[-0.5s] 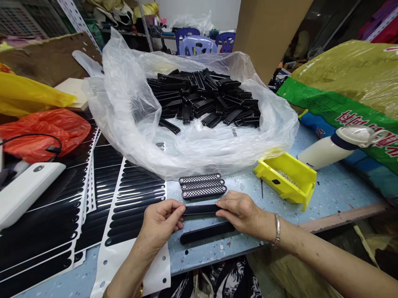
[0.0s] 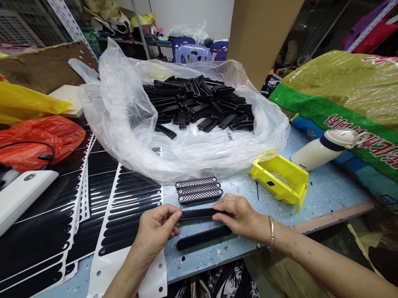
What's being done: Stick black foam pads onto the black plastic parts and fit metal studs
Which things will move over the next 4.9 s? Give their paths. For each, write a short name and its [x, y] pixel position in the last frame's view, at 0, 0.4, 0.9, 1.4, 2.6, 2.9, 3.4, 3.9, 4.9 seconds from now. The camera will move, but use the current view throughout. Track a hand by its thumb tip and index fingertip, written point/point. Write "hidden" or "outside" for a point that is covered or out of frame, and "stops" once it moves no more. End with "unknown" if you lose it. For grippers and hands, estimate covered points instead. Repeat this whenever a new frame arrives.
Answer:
white backing sheet of black pads: [132, 220] [132, 220] [132, 220] [132, 220] [132, 220] [132, 220] [132, 220] [131, 225] [146, 241]
left hand: [184, 211]/[182, 215] [184, 211]/[182, 215] [184, 211]/[182, 215] [184, 213]/[183, 216] [189, 210]/[175, 211] [184, 212]/[180, 223] [101, 242]/[108, 240] [81, 279]/[81, 255] [96, 287]/outside
right hand: [214, 216]/[211, 212] [215, 216]/[208, 212] [220, 216]/[218, 206] [218, 207]/[223, 212] [220, 207]/[224, 217] [221, 207]/[225, 215] [231, 222]/[234, 228] [196, 254]/[191, 257] [136, 290]/[137, 282]

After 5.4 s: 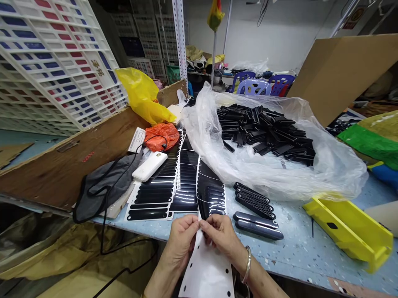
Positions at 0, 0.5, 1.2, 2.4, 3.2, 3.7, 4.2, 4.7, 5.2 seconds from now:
white backing sheet of black pads: [212, 209] [194, 209] [193, 198] stops
black foam pad: [204, 209] [250, 220] [269, 234] [295, 216] [268, 210] [257, 199] [254, 206] stops
left hand: [205, 221]/[202, 230] [172, 214]/[173, 222] [247, 219]/[241, 222] [244, 197]/[242, 192] [244, 201]/[237, 206] [236, 199]/[238, 196] [239, 204]/[241, 199] stops
right hand: [200, 220]/[204, 231] [269, 221]/[267, 223] [307, 251]/[296, 245] [307, 227]/[303, 227] [280, 220]/[275, 217] [274, 211]/[270, 210] [272, 212]/[267, 211] [268, 214]/[265, 214] [268, 215]/[265, 216]

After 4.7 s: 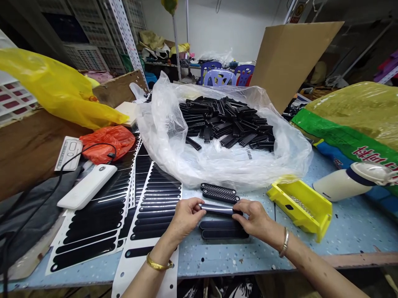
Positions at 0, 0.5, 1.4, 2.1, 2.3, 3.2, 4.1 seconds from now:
black foam pad: [219, 209] [218, 210] [219, 209] [220, 208] [220, 208] [227, 210] [225, 209]
left hand: [205, 210]/[206, 205] [204, 208]/[206, 205] [208, 201]/[205, 206] [208, 201]/[205, 206] [207, 201]/[204, 206] [226, 205]/[212, 204] [217, 205]/[215, 207]
right hand: [235, 214]/[232, 215] [234, 214]/[232, 216] [233, 213]/[230, 209] [234, 213]/[230, 209] [235, 213]/[232, 208] [238, 205]/[239, 216] [231, 203]/[239, 212]

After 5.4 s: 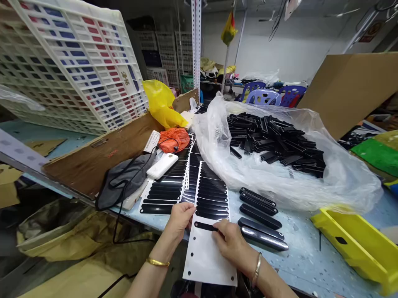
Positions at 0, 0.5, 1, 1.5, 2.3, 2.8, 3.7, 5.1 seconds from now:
white backing sheet of black pads: [211, 212] [210, 206] [211, 204] [211, 204] [198, 211] [195, 212] [190, 204] [190, 193]
left hand: [200, 207]/[197, 211] [203, 206]/[200, 211] [205, 209]/[200, 218] [206, 203]/[202, 214] [189, 205]/[187, 207] [180, 209]/[176, 211] [203, 212]/[198, 220] [224, 211]/[226, 221]
right hand: [216, 230]/[212, 231] [198, 216]/[201, 213] [206, 206]/[209, 213] [202, 215]/[206, 214] [223, 211]/[222, 207] [211, 211]/[212, 217] [205, 218]/[200, 223] [261, 225]/[261, 247]

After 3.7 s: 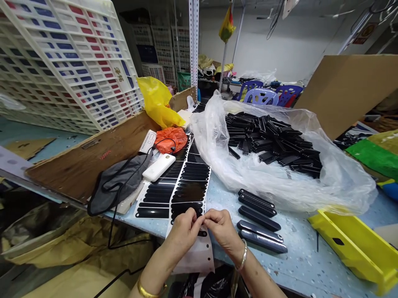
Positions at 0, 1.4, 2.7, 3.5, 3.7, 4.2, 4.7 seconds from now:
studded black plastic part: [257, 205] [257, 205] [257, 205] [255, 209] [256, 210] [255, 212] [254, 213]
white backing sheet of black pads: [188, 207] [189, 195] stops
black foam pad: hidden [248, 231] [274, 216] [267, 198] [271, 203] [264, 207] [256, 209]
left hand: [202, 216]/[197, 225] [225, 216]/[227, 226] [246, 211]/[245, 220] [242, 207]/[241, 198] [242, 209]/[239, 203] [242, 210]/[245, 208] [243, 209]/[244, 206]
right hand: [204, 222]/[199, 227] [263, 231]/[263, 253] [286, 226]/[281, 228] [279, 210]/[274, 206] [282, 214]/[277, 213] [276, 213]/[271, 210] [273, 214]/[267, 211]

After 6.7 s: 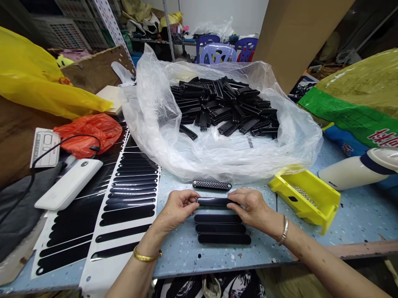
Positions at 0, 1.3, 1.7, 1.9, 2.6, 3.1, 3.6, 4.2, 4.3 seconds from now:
left hand: [200, 205]/[202, 199] [201, 204]/[201, 199] [202, 196]/[201, 201] [203, 196]/[201, 200] [202, 192]/[202, 197] [206, 197]/[205, 200] stops
right hand: [229, 203]/[227, 205] [229, 204]/[226, 203] [229, 204]/[227, 204] [228, 204]/[228, 205] [228, 204]/[227, 204] [229, 203]/[226, 200] [229, 205]/[225, 198] [230, 205]/[226, 197] [232, 204]/[229, 196]

